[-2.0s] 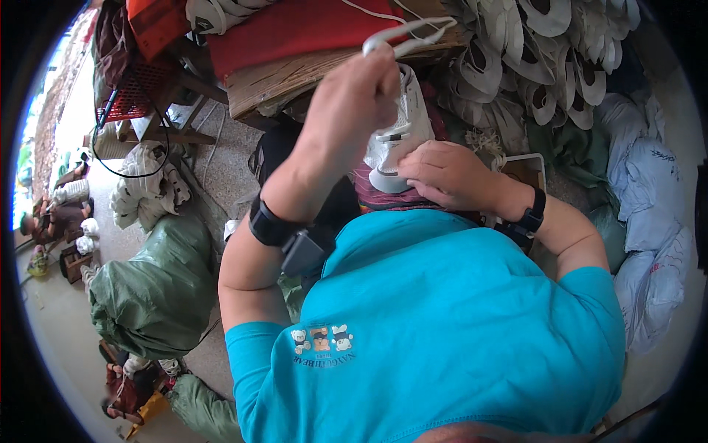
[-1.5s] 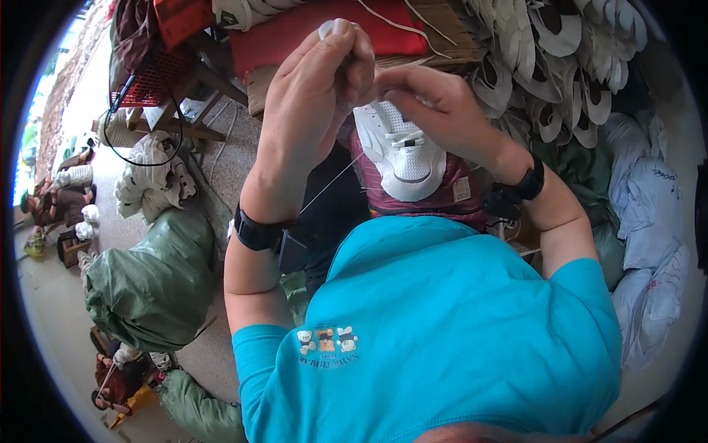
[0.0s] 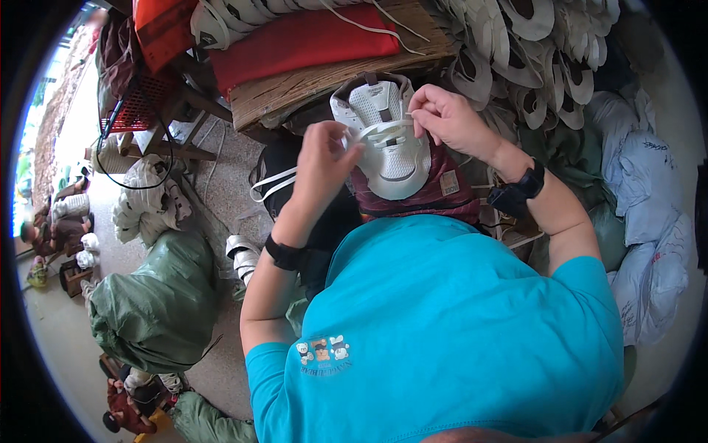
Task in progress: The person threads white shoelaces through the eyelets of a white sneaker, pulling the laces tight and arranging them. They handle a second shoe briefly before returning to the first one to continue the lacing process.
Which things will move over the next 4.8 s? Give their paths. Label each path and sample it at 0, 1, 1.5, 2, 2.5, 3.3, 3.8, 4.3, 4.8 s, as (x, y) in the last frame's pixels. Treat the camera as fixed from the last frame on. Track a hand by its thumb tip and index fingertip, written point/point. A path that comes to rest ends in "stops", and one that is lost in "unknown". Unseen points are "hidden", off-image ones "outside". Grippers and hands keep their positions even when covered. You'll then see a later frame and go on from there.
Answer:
white shoelace: (383, 130) (338, 142) (376, 130) (381, 132) (382, 133) (377, 133) (375, 134) (365, 134) (383, 134)
left hand: (359, 147)/(343, 133) (167, 209)/(174, 194) (337, 127)/(344, 123) (360, 136)/(361, 144) (356, 130)/(357, 114) (355, 108)/(364, 116) (355, 127)/(360, 130) (343, 133)/(349, 134) (339, 139)/(343, 130)
right hand: (415, 116)/(414, 113) (415, 121)/(419, 106) (394, 106)/(397, 107) (405, 116)/(411, 113) (401, 114)/(406, 108) (396, 107)/(393, 97) (384, 111)/(378, 99) (374, 119)/(358, 103) (366, 104)/(356, 95)

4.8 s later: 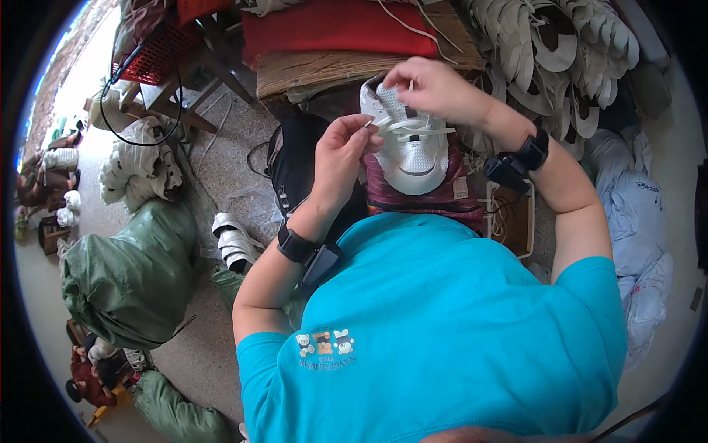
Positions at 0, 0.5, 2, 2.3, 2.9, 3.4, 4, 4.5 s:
white shoelace: (409, 128) (420, 128) (388, 87) (405, 117) (411, 123) (408, 119) (411, 129) (408, 126)
left hand: (365, 125)/(369, 117) (387, 122)/(387, 116) (403, 116)/(401, 112) (397, 115)/(395, 110) (399, 114)/(396, 108) (396, 119)/(394, 109) (384, 90)/(372, 90) (399, 105)/(392, 100)
right hand: (399, 97)/(390, 87) (337, 58)/(332, 50) (429, 116)/(428, 104) (428, 117)/(426, 104) (424, 116)/(427, 105) (425, 114)/(427, 104) (469, 91)/(472, 85) (424, 112)/(426, 103)

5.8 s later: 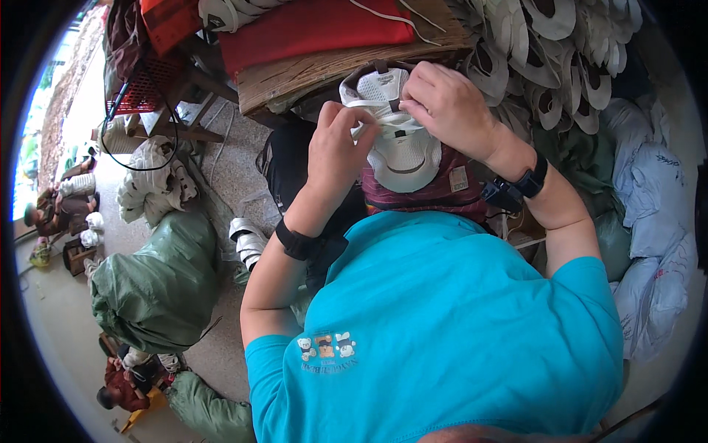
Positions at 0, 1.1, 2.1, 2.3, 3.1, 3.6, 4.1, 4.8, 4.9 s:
white shoelace: (389, 119) (407, 107) (392, 112) (392, 118) stops
left hand: (374, 130)/(366, 122) (379, 122)/(370, 119) (360, 109)/(355, 105) (344, 112)/(343, 107) (305, 130)/(305, 125) (285, 137)/(284, 133) (233, 146)/(239, 136) (267, 120)/(269, 106) (281, 115)/(286, 102)
right hand: (408, 105)/(414, 96) (522, 52)/(514, 44) (419, 103)/(431, 102) (414, 112)/(414, 104) (414, 114)/(418, 104) (431, 88)/(436, 101) (480, 81)/(471, 83) (470, 57)/(463, 46) (457, 57)/(449, 47)

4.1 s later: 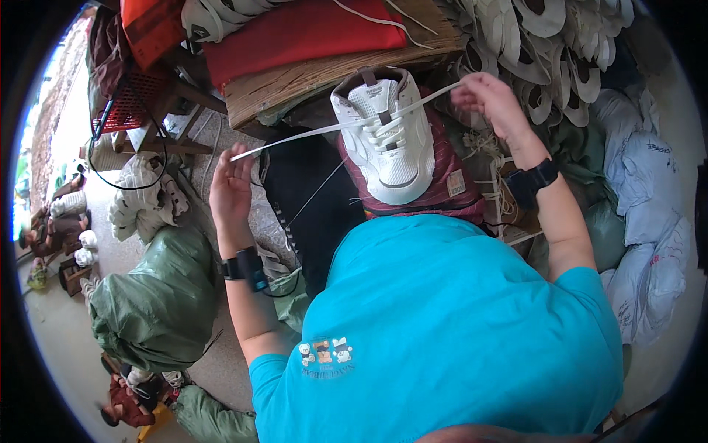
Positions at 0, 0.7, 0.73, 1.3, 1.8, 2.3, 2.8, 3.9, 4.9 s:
white shoelace: (384, 124) (382, 124) (382, 124) (379, 123) (377, 127) (376, 127) (383, 129) (385, 126) (341, 117)
left hand: (224, 160)/(229, 149) (258, 134)/(259, 118) (273, 128)/(277, 113) (326, 100)/(332, 98) (337, 131)/(347, 140) (344, 129)/(350, 141) (351, 125)/(343, 122) (353, 103)/(359, 109) (288, 84)/(302, 56)
right hand: (472, 82)/(463, 84) (464, 60)/(456, 48) (451, 61)/(443, 50) (397, 61)/(396, 56) (410, 110)/(412, 118) (406, 104)/(411, 98) (413, 107)/(411, 101) (392, 92)/(398, 95) (372, 114)/(365, 104)

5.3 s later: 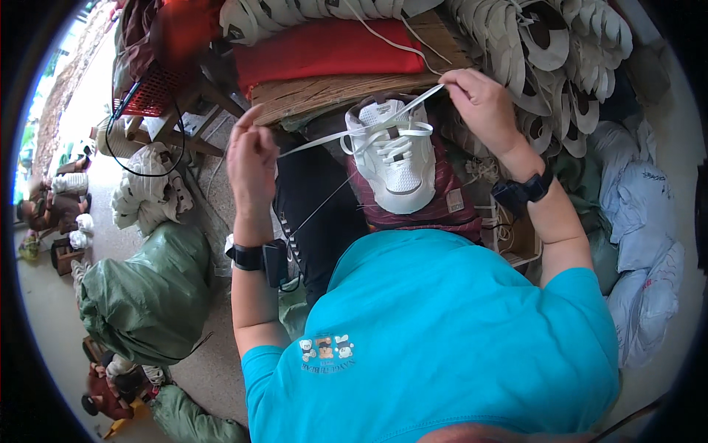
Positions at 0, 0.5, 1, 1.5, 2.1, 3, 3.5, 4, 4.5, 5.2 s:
white shoelace: (389, 131) (391, 134) (393, 137) (392, 138) (391, 138) (396, 136) (393, 135) (386, 147) (410, 145) hidden
white sneaker upper: hidden hidden hidden hidden hidden hidden hidden (224, 215) (345, 109) (401, 152)
left hand: (259, 127)/(265, 105) (324, 119)/(332, 121) (348, 133)/(352, 141) (358, 130)/(349, 127) (362, 125)/(357, 126) (274, 239)/(280, 247) (275, 225)/(293, 233) (223, 221)/(226, 221) (365, 165)/(362, 161) (389, 111)/(358, 72)
right hand: (449, 87)/(444, 82) (472, 66)/(463, 57) (429, 110)/(422, 105) (434, 118)/(430, 115) (424, 116)/(430, 113) (412, 111)/(422, 108) (385, 77)/(381, 84) (368, 116)/(358, 118) (381, 54)/(358, 57) (439, 110)/(435, 106)

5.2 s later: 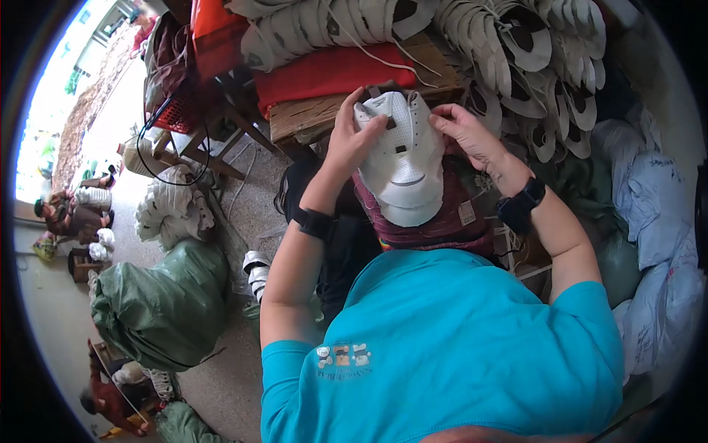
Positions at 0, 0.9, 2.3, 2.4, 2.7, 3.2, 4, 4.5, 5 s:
white sneaker upper: (400, 155) (396, 159) (405, 137) (405, 137) (405, 137) (405, 137) (398, 148) stops
white shoelace: hidden hidden (448, 134) (447, 134) (441, 146) (417, 160) (408, 154) (403, 157) (400, 158)
left hand: (386, 117)/(358, 88) (371, 120)/(353, 105) (339, 167)/(351, 178) (325, 167)/(340, 177) (289, 163)/(304, 173) (413, 165)/(417, 170) (400, 172)/(397, 154) (400, 173)/(396, 156) (403, 173)/(391, 153)
right hand: (431, 115)/(429, 113) (477, 155)/(472, 160) (547, 113)/(540, 111) (551, 115)/(545, 113) (574, 137)/(576, 137) (424, 158)/(410, 153) (418, 156)/(419, 152) (411, 156)/(413, 153) (405, 153)/(408, 147)

